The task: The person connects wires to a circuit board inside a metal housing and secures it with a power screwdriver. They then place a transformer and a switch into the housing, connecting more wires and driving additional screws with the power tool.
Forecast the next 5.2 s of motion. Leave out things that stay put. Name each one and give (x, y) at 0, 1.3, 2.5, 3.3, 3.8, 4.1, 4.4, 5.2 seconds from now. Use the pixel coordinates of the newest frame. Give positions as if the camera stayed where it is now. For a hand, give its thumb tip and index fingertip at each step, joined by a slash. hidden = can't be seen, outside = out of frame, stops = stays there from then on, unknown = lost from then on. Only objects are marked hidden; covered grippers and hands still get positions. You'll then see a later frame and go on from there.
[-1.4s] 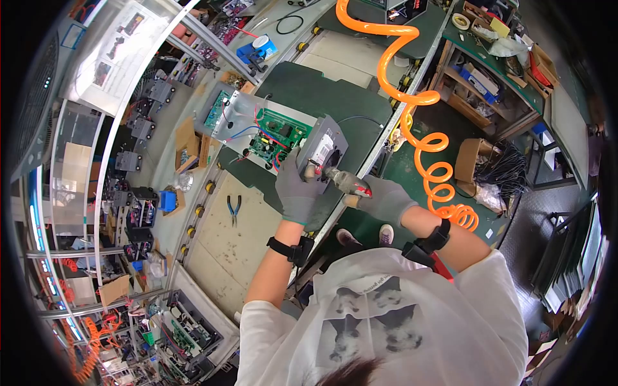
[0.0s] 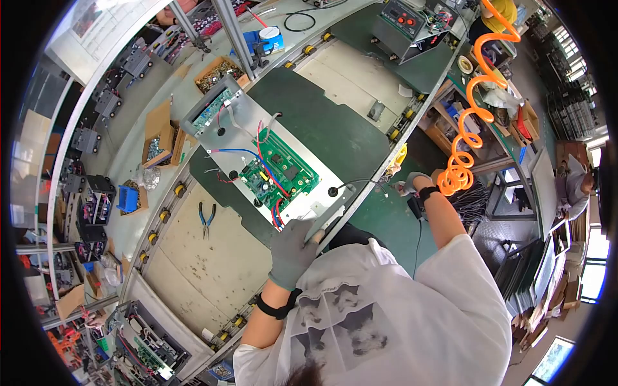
white wire: hidden hidden hidden hidden hidden (266, 206) (270, 196) (245, 155)
left hand: (320, 233)/(313, 222) (278, 208)/(277, 195) (275, 207)/(270, 202) (260, 200)/(251, 193) (252, 208)/(247, 202) (267, 217)/(261, 206) (264, 197)/(262, 192) (234, 175)/(229, 168)
right hand: (401, 195)/(410, 193) (321, 169)/(313, 168) (315, 179)/(314, 175) (279, 169)/(283, 159) (253, 159)/(250, 157) (247, 160)/(250, 154) (246, 165)/(250, 161) (256, 144)/(259, 147)

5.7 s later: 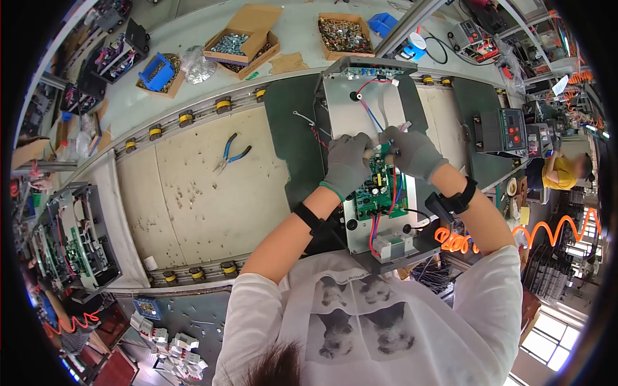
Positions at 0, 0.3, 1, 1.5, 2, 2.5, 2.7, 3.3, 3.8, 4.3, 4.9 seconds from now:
left hand: (366, 154)/(367, 147) (369, 153)/(370, 146) (369, 158)/(367, 138) (371, 150)/(370, 146) (359, 152)/(362, 139) (353, 152)/(357, 136) (353, 151)/(357, 136) (353, 151)/(356, 139) stops
right hand: (388, 159)/(382, 137) (384, 147)/(392, 152) (383, 146)/(382, 140) (388, 139)/(383, 133) (383, 147)/(383, 145) (381, 154)/(379, 148) (382, 153)/(378, 146) (383, 151)/(381, 145) (383, 153)/(380, 148) (383, 156)/(380, 149) (383, 153)/(385, 144)

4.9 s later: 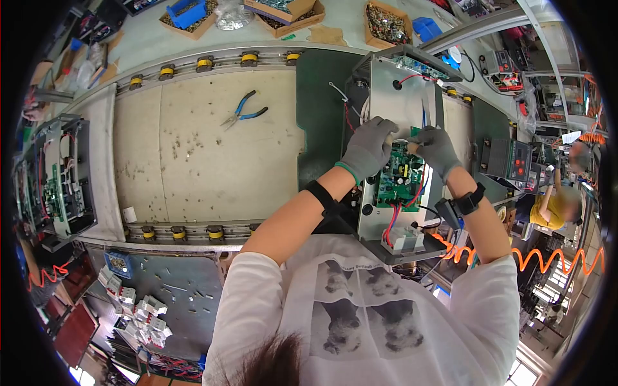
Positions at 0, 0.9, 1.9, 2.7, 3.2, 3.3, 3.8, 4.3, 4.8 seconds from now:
twisted red and black wire: (347, 115) (335, 108) (340, 138) (340, 132) (338, 127) stops
black wire with white connector: hidden hidden hidden hidden hidden hidden (335, 176) (347, 192) (313, 169)
left hand: (388, 137)/(394, 129) (322, 116)/(329, 117) (347, 200)/(350, 190) (345, 184)/(341, 177) (345, 185)/(348, 173) (344, 189)/(348, 177) (338, 185)/(339, 169) (339, 193)/(346, 185) (300, 169)/(304, 173)
right hand: (410, 147)/(413, 139) (416, 165)/(412, 142) (411, 238)/(410, 213) (407, 235)/(407, 222) (409, 234)/(408, 224) (410, 234)/(408, 224) stops

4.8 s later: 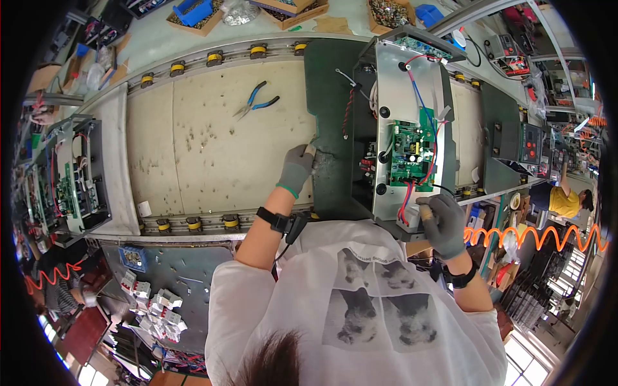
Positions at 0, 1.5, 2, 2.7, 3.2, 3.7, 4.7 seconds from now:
black wire with white connector: (326, 152) (369, 162) (372, 161) (378, 162) (383, 162) (385, 166) (408, 157)
left hand: (313, 152)/(317, 157) (376, 158)/(379, 154) (374, 164)/(376, 160) (387, 158)/(385, 152) (386, 165)/(388, 153) (386, 168)/(390, 161) (398, 159)/(391, 152)
right hand: (426, 209)/(425, 204) (416, 212)/(416, 204) (417, 210)/(418, 205) (419, 214)/(422, 209) (422, 213)/(424, 207) (423, 214)/(426, 207) (420, 182)/(421, 160)

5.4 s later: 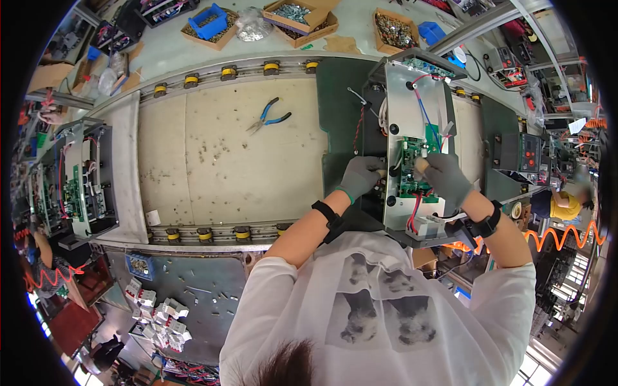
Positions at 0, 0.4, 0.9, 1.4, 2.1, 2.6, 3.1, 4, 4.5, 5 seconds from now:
twisted red and black wire: (359, 128) (359, 128) (359, 128) (359, 128) (359, 128) (359, 128) (367, 112) (363, 111) (362, 111) (382, 124)
black wire with white connector: (404, 164) (407, 150) (396, 161) (401, 156) (399, 156) stops
left hand: (382, 173)/(384, 165) (403, 153)/(403, 144) (388, 160)/(393, 152) (368, 160)/(372, 150) (380, 177)/(384, 159) (357, 153)/(353, 131) (377, 141)/(380, 123) (392, 132)/(391, 117) (389, 138)/(386, 116) (376, 130)/(379, 109)
right hand: (420, 163)/(424, 172) (415, 162)/(412, 150) (404, 166)/(404, 165) (413, 142)/(417, 143) (410, 142)/(417, 144) (404, 145)/(405, 131) (424, 145)/(413, 135) (411, 148)/(407, 139) (414, 144)/(408, 138) (392, 135)/(407, 131)

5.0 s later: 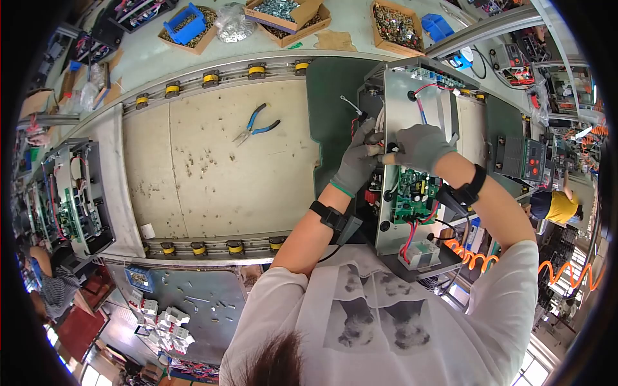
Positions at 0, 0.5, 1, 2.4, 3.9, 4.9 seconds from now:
twisted red and black wire: (379, 142) (410, 153) (412, 157) (407, 162) (409, 147) (409, 147)
left hand: (371, 149)/(375, 122) (359, 150)/(358, 137) (425, 201)/(417, 197) (406, 182)/(408, 178) (409, 188)/(398, 165) (389, 174)/(385, 173)
right hand: (389, 157)/(406, 150) (429, 159)/(440, 167) (431, 169)/(419, 174) (417, 182)/(409, 170) (423, 165)/(428, 166) (410, 167)/(416, 170)

